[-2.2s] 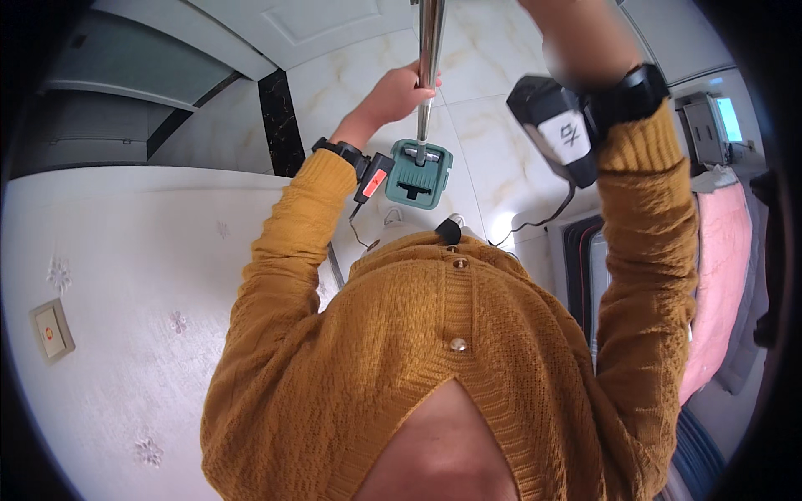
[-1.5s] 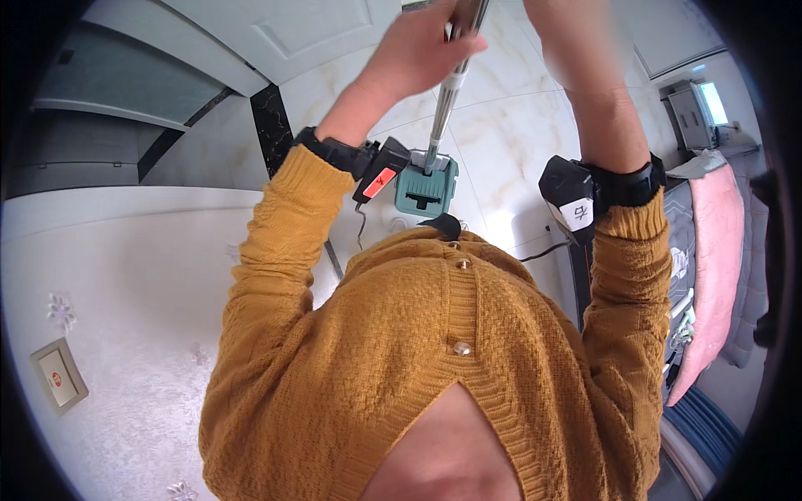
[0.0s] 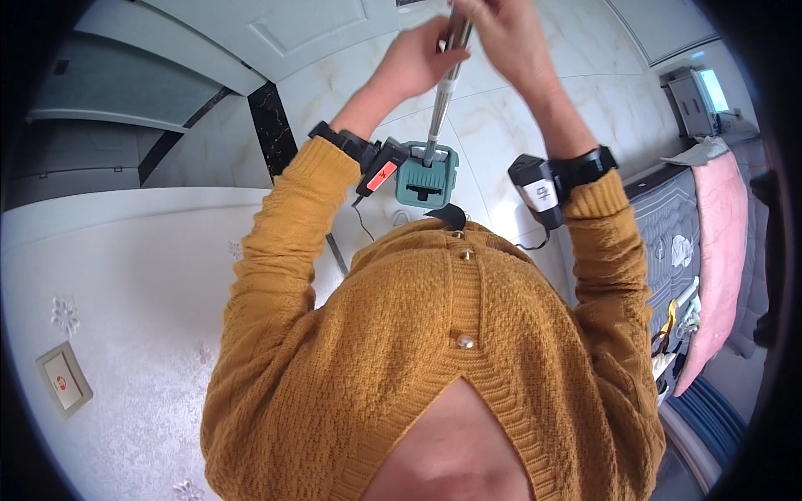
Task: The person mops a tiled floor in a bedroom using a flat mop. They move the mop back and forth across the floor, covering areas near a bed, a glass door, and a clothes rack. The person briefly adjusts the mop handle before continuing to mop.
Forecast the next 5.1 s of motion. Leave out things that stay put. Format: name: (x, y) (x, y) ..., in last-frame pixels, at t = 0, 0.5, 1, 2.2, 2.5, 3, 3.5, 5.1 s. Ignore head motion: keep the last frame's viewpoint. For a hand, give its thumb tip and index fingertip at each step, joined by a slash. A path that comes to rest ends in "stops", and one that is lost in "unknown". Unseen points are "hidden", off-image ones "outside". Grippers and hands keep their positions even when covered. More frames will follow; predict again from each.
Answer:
flat mop with metal handle: (454, 53) (443, 73) (471, 23) (464, 35) (452, 67) (450, 63) (465, 31) (474, 68)
left hand: (469, 53)/(456, 40) (447, 94)/(441, 82) outside (496, 0)/outside (462, 75)/(454, 63) (464, 67)/(456, 57) outside (479, 93)/(473, 79)
right hand: outside (437, 58)/(449, 46) unknown

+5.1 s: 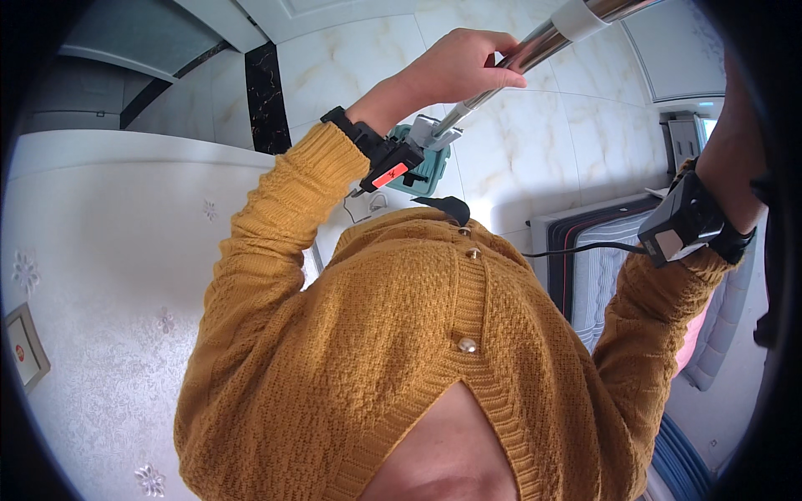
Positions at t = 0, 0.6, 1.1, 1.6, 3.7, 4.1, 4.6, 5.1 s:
flat mop with metal handle: (520, 59) (545, 54) (539, 56) (498, 93) (546, 114) (495, 118) (457, 108) (497, 85)
left hand: (521, 83)/(515, 68) (545, 84)/(534, 66) (536, 79)/(529, 62) (493, 114)/(486, 103) (527, 134)/(535, 117) (448, 150)/(446, 146) (435, 149)/(441, 144) (436, 152)/(446, 145)

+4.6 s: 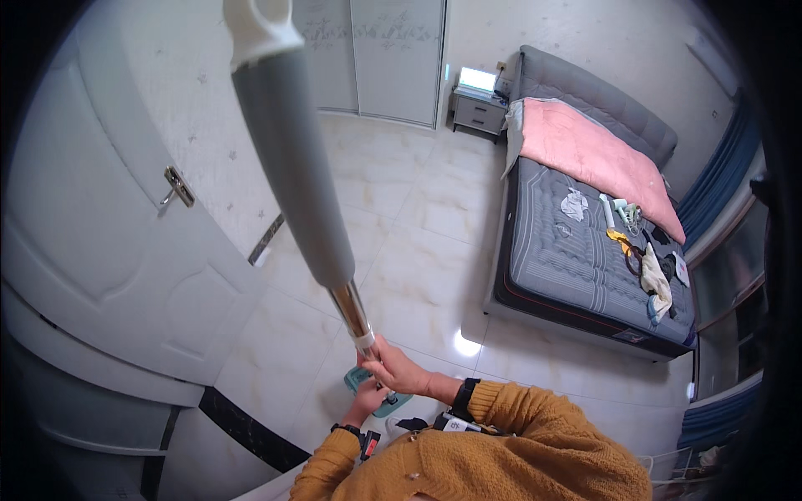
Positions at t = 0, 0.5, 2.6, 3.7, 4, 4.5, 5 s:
flat mop with metal handle: (372, 363) (373, 336) (657, 347) (634, 402) (638, 395) (647, 386) (647, 375)
left hand: (390, 386)/(389, 378) (393, 389)/(392, 378) (502, 307)/(497, 304) (606, 424)/(603, 424) (604, 414)/(603, 412) (625, 400)/(623, 400) (626, 382)/(627, 384)
right hand: (363, 364)/(364, 353) (368, 346)/(367, 333) unknown

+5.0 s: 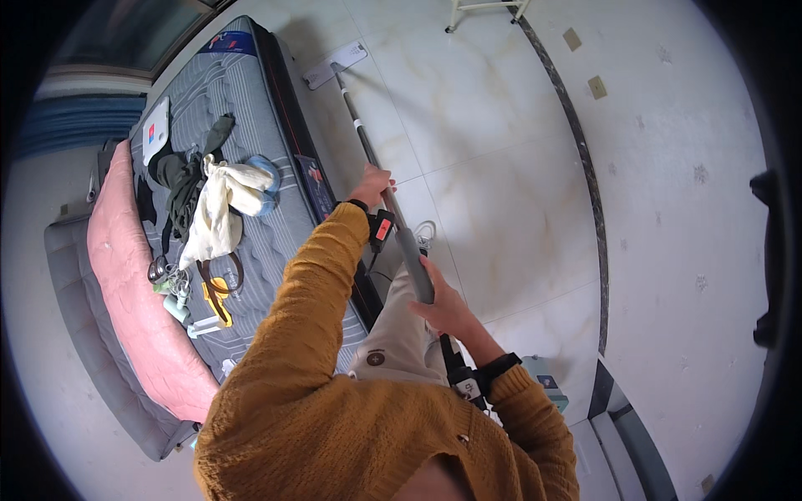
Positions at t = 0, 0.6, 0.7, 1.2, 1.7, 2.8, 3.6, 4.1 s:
flat mop with metal handle: (373, 163) (462, 315) (459, 316) (380, 182) (427, 273) (395, 113) (483, 318) (446, 183)
left hand: (392, 177)/(391, 169) (488, 354)/(484, 359) (481, 336)/(481, 340) (403, 202)/(397, 198) (453, 290)/(450, 304) (402, 121)/(404, 130) (505, 369)/(501, 380) (467, 216)/(466, 216)
right hand: (421, 306)/(426, 267) (513, 474)/(524, 446) (510, 480)/(523, 452) (439, 336)/(438, 299) (500, 435)/(499, 407) (431, 214)/(428, 177) (514, 484)/(518, 471) (490, 352)/(500, 321)

